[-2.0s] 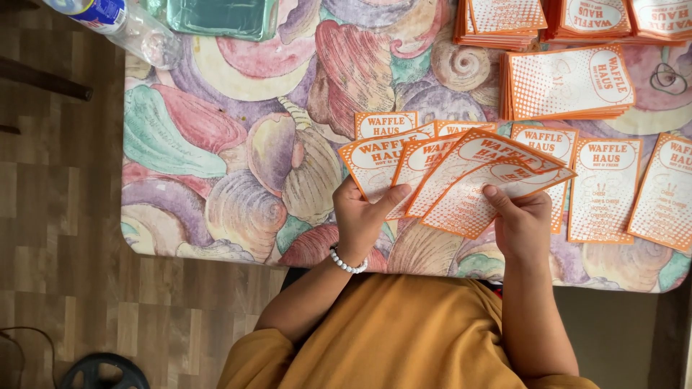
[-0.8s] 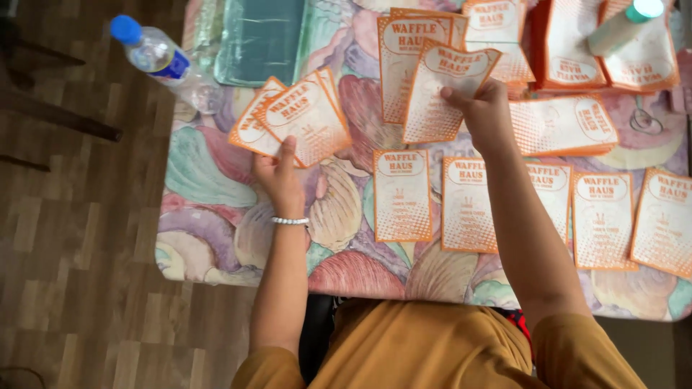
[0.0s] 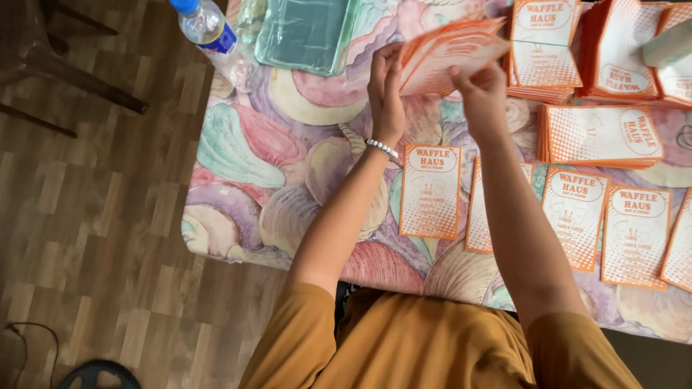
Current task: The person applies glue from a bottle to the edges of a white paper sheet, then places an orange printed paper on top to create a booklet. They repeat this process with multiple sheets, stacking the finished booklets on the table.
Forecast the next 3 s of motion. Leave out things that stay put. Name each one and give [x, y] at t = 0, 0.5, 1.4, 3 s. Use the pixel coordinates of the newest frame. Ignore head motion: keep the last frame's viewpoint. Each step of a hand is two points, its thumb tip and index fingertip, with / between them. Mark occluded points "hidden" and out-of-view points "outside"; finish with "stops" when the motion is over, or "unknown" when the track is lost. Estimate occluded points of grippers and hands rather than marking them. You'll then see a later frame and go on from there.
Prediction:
thin stack of orange printed papers: [446, 59] [434, 58] [427, 71] [511, 69]
loose orange printed paper: hidden hidden [685, 175] outside
left hand: [397, 62]/[401, 50] [413, 66]/[410, 59] [416, 63]/[393, 61] unknown
right hand: [450, 67]/[452, 62] [447, 70]/[462, 93] outside outside

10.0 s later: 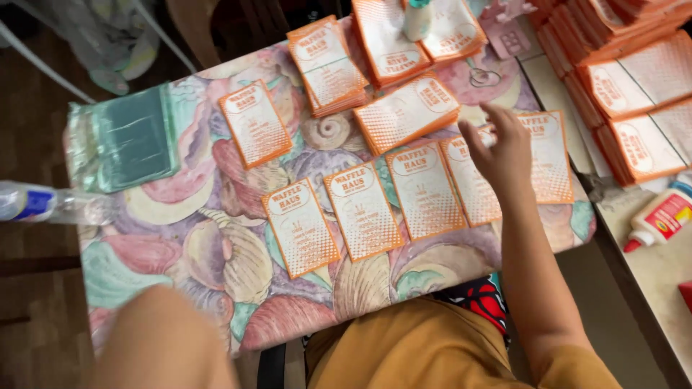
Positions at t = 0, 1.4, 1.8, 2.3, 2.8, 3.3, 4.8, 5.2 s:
thick stack of orange printed papers: [407, 113] [402, 114] [383, 172] [381, 215] [384, 211] [388, 195] stops
right hand: [458, 128]/[477, 111] [415, 161]/[456, 95] [401, 191]/[402, 163] [408, 218]/[402, 217] [421, 218]/[424, 215] [436, 188]/[435, 187] [406, 208]/[407, 208] [423, 198]/[425, 202]

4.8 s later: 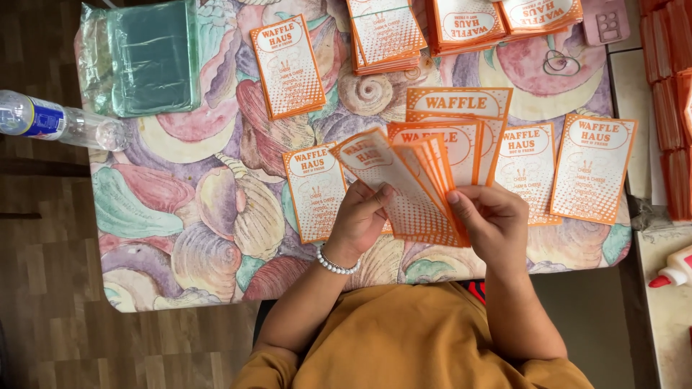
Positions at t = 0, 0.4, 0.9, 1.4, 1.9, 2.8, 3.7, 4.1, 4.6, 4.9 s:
thick stack of orange printed papers: [427, 176] [431, 174] [428, 174] [445, 138] [467, 71] [477, 64] [454, 89] [464, 87] stops
left hand: [389, 188]/[393, 172] [388, 184]/[388, 168] [391, 183]/[392, 166] [398, 155]/[392, 128] [446, 88]/[433, 35] [439, 74]/[434, 71] [419, 131]/[420, 87] [426, 124]/[429, 79] [454, 180]/[464, 150] [454, 223]/[465, 192]
right hand: [448, 194]/[449, 193] [468, 186]/[469, 189] [447, 199]/[465, 176] [458, 174]/[554, 109] [470, 97]/[475, 71] [495, 81]/[551, 9] [482, 97]/[527, 43] [489, 123]/[526, 45] [590, 157]/[640, 126] [561, 208]/[594, 191]

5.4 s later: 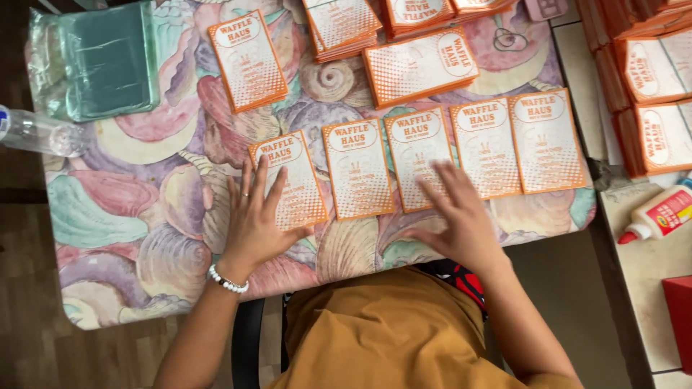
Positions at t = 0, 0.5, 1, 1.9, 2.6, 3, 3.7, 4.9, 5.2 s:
orange Waffle Haus paper: [487, 149] [487, 149] [487, 149] [485, 140] [481, 120] stops
folded orange paper with white inside: [548, 140] [548, 140] [548, 140] [545, 132] [536, 145] [531, 143] [538, 187] [508, 166] [505, 163]
left hand: [319, 235]/[288, 168] [316, 237]/[303, 181] [347, 220]/[354, 176] [464, 208]/[485, 181] [498, 213]/[523, 187] [502, 185]/[532, 156] [536, 183]/[539, 171] [461, 217]/[454, 214] [458, 219]/[457, 214]
right hand: [404, 232]/[416, 179] [363, 221]/[356, 189] [418, 209]/[418, 173] [517, 183]/[546, 155] [544, 187]/[584, 183] [548, 184]/[549, 187] [541, 209]/[574, 204] [661, 198]/outside [641, 204]/[661, 207]

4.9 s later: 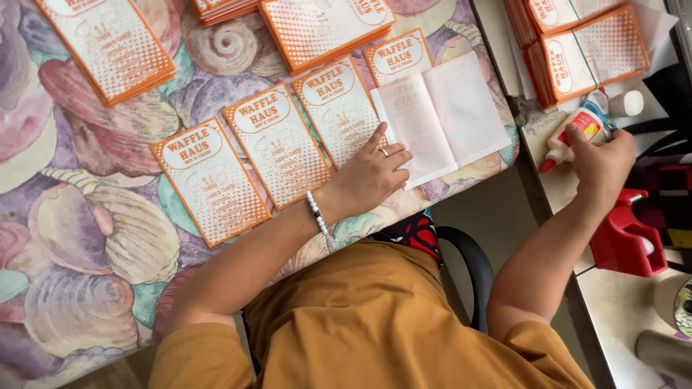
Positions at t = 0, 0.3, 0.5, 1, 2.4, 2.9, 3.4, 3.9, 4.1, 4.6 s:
white glue bottle with red tip: [575, 135] [569, 140] [604, 182] [469, 189] [492, 179] [492, 181] [507, 175] [507, 177] [522, 174] [566, 183]
right hand: [570, 125]/[607, 136] [557, 134]/[573, 134] [600, 177]/[597, 172] [455, 182]/[492, 178] [481, 169]/[514, 172] [488, 169]/[511, 173] [502, 166]/[530, 171] [506, 165]/[532, 170] [516, 162]/[540, 169] [584, 181]/[593, 189]

